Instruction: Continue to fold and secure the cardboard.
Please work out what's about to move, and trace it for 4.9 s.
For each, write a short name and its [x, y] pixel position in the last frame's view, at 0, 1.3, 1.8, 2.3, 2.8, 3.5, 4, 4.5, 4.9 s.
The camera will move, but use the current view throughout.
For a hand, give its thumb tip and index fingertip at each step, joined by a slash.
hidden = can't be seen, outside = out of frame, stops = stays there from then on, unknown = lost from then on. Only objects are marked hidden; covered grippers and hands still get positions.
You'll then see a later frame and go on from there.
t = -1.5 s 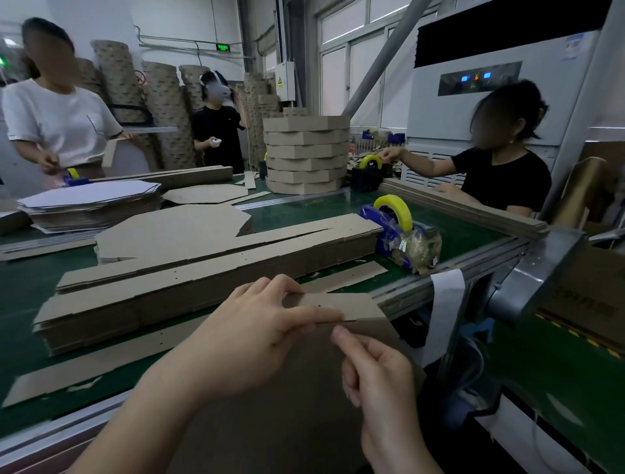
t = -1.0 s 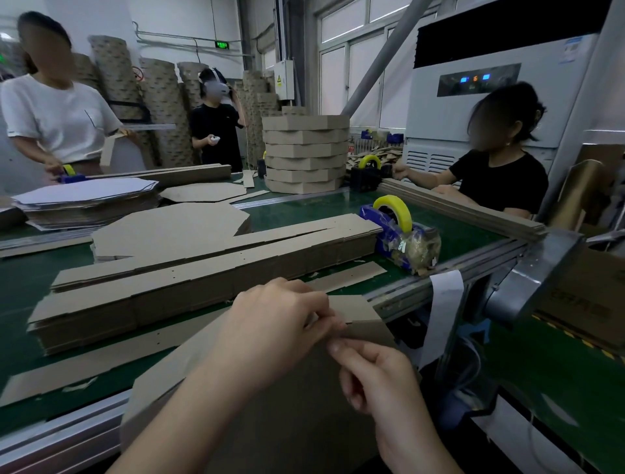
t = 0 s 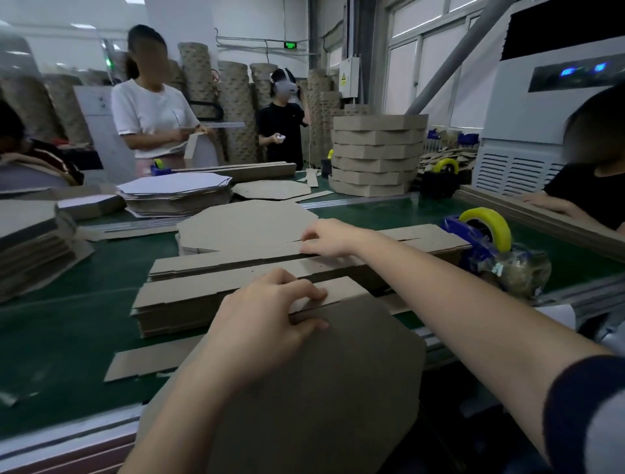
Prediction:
octagonal cardboard box: [308, 391] [328, 404] outside outside [412, 463] outside outside [412, 457] [408, 449]
creased cardboard strip: [283, 250] [315, 92] hidden outside [497, 371] [491, 371] [481, 377] [473, 367] [460, 367]
left hand: [330, 320]/[328, 290] [350, 332]/[348, 295] [445, 402]/[440, 334] [337, 424]/[340, 365] [347, 409]/[337, 353] [388, 429]/[358, 337] [366, 412]/[356, 335] [407, 381]/[424, 353] [401, 378]/[421, 353]
right hand: [298, 248]/[300, 242] [318, 118]/[326, 66] outside/[611, 85] [543, 324]/[532, 295] [513, 381]/[484, 329] [535, 377]/[499, 332] [518, 380]/[482, 337] [476, 365]/[433, 328] [468, 380]/[433, 331]

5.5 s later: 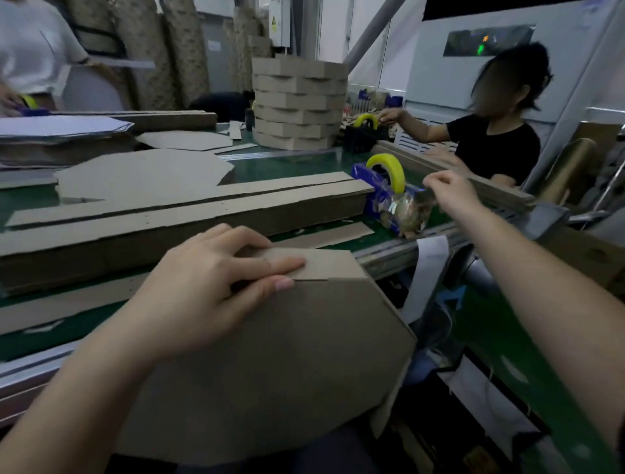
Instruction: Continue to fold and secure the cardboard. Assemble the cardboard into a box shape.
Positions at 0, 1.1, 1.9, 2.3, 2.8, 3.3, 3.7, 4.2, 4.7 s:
octagonal cardboard box: [273, 357] [280, 345] [287, 337] [287, 340] [290, 344] [277, 355] [278, 353] [268, 362] [270, 374]
creased cardboard strip: [337, 265] [341, 261] [342, 257] [344, 259] [348, 258] [347, 262] [347, 262] [350, 267] [321, 286]
clear tape piece: hidden [424, 200] [423, 211] [425, 212] [415, 204] [313, 272] [313, 272] hidden hidden
left hand: [288, 279]/[305, 260] [288, 270]/[305, 253] [292, 267]/[309, 250] [299, 270]/[316, 255] [304, 274]/[328, 256] [303, 274]/[307, 269] [305, 272]/[315, 254] [340, 274]/[321, 281] [316, 310]/[317, 267]
right hand: [421, 179]/[417, 185] [431, 189]/[438, 191] [438, 203]/[448, 208] [431, 205]/[433, 216] [420, 200]/[418, 203] [325, 269]/[310, 287] [320, 274]/[305, 294] [318, 297]/[298, 305] [334, 259]/[326, 237]

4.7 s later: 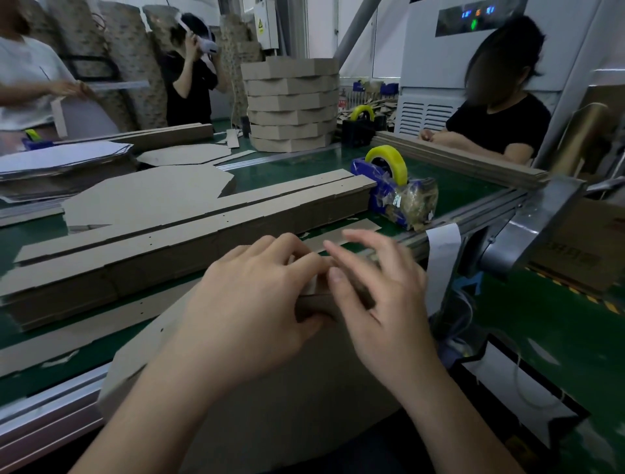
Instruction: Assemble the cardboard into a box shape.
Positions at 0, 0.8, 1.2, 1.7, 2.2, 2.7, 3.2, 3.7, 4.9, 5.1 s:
octagonal cardboard box: [283, 391] [300, 349] [300, 358] [307, 340] [311, 328] [313, 329] [306, 337] [294, 340] [306, 318] [308, 313]
creased cardboard strip: [327, 293] [358, 275] [371, 268] [372, 261] [374, 257] [377, 257] [367, 258] [362, 263] [362, 254] [363, 252]
clear tape piece: hidden hidden hidden hidden [430, 187] [440, 216] [310, 222] [304, 252] [311, 247] [309, 247]
left hand: [324, 320]/[322, 273] [311, 306]/[319, 249] [322, 282]/[328, 236] [323, 284]/[328, 240] [325, 280]/[331, 238] [329, 278]/[332, 237] [320, 281]/[304, 223] [306, 281]/[297, 248] [307, 270]/[320, 239] [310, 271]/[313, 253]
right hand: [337, 265]/[328, 242] [389, 266]/[368, 255] [427, 161]/[423, 170] [417, 169]/[419, 175] [440, 183]/[453, 188] [446, 210]/[446, 219] [321, 225]/[333, 240] [314, 249]/[328, 260] [415, 165]/[416, 182] [414, 178]/[422, 186]

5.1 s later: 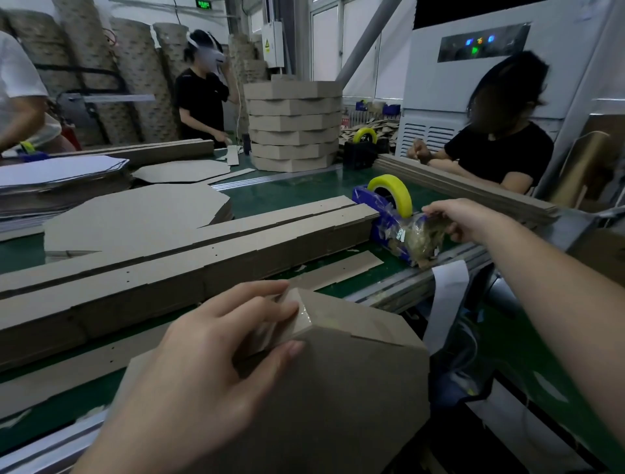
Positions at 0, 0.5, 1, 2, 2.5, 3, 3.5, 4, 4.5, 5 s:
octagonal cardboard box: [298, 401] [305, 390] [308, 394] [287, 415] [280, 417] [283, 421] [279, 432] [262, 434] [292, 421] [270, 445]
creased cardboard strip: [366, 322] [367, 318] [369, 316] [362, 329] [359, 334] [363, 335] [358, 342] [355, 347] [324, 293] [308, 344]
clear tape piece: hidden [427, 207] [437, 225] [288, 315] [287, 322] [292, 323] [277, 330] [276, 325] [275, 319] hidden
left hand: [301, 347]/[307, 316] [303, 344]/[306, 317] [306, 341]/[305, 317] [311, 360]/[256, 343] [309, 364]/[274, 315] [303, 361]/[290, 320] [281, 373]/[275, 331] [329, 373]/[317, 351] [270, 348]/[278, 300] [283, 349]/[298, 307]
right hand: [419, 211]/[427, 219] [431, 200]/[432, 201] [452, 223]/[462, 228] [299, 304]/[309, 304] [308, 303]/[318, 310] [291, 307]/[326, 318] [287, 312]/[316, 331] [304, 321]/[308, 332] [351, 280]/[345, 305] [281, 317]/[287, 330]

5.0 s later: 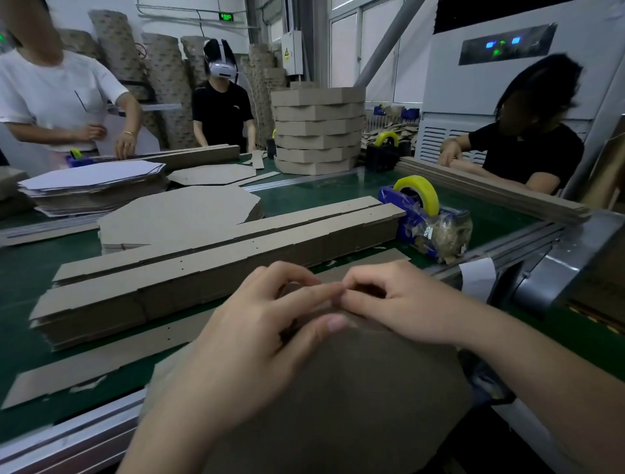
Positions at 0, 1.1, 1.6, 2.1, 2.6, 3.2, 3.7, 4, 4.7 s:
octagonal cardboard box: [327, 401] [314, 399] [316, 396] [322, 397] [363, 371] [387, 330] [390, 316] [380, 311] [377, 303]
creased cardboard strip: [356, 318] [359, 321] [351, 319] [347, 309] [363, 272] [371, 225] [327, 224] [312, 218] [340, 166]
left hand: [340, 317]/[347, 287] [339, 330]/[353, 312] [340, 334]/[352, 309] [311, 336]/[320, 281] [285, 407]/[275, 328] [296, 382]/[277, 277] [308, 320]/[291, 253] [285, 297]/[275, 245] [256, 190]/[288, 180]
right hand: [333, 294]/[333, 309] [353, 306]/[339, 301] [343, 300]/[332, 301] [344, 357]/[332, 294] [452, 318]/[439, 280] [525, 314]/[488, 283] [505, 284]/[472, 287] [500, 275]/[465, 279] [492, 271]/[451, 278]

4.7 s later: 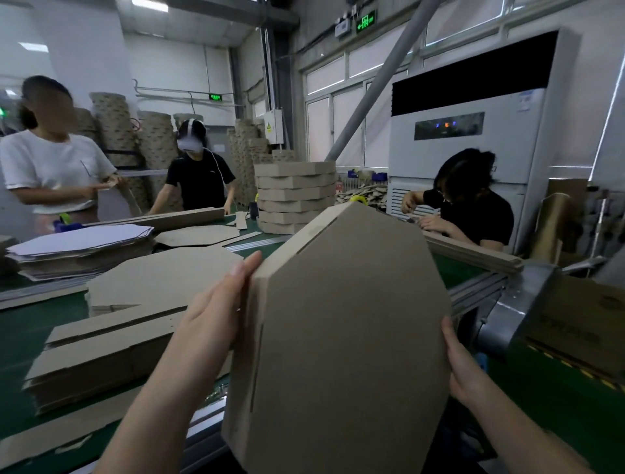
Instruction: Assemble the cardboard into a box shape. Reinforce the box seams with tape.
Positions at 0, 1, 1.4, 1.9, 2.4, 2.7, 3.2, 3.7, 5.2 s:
octagonal cardboard box: [342, 347] [329, 394] [323, 423] [309, 414] [313, 368] [316, 354] [316, 357] [320, 366] [293, 399]
creased cardboard strip: [308, 235] [333, 301] [332, 342] [321, 339] [321, 314] [320, 306] [321, 307] [324, 309] [319, 322]
clear tape piece: hidden hidden hidden hidden hidden [401, 266] [414, 275] [419, 291] [304, 343]
left hand: [242, 260]/[266, 251] [295, 324]/[302, 286] [315, 377]/[326, 335] [302, 371]/[320, 338] [296, 339]/[313, 322] [293, 329]/[317, 313] [296, 328]/[314, 312] [304, 326]/[316, 316] [299, 340]/[313, 334]
right hand: [440, 316]/[412, 324] [393, 328]/[382, 286] [331, 379]/[315, 317] [316, 367]/[299, 322] [413, 257]/[412, 269] [404, 265]/[403, 271] [426, 271]/[435, 276] [423, 283]/[423, 291] [303, 354]/[296, 366]

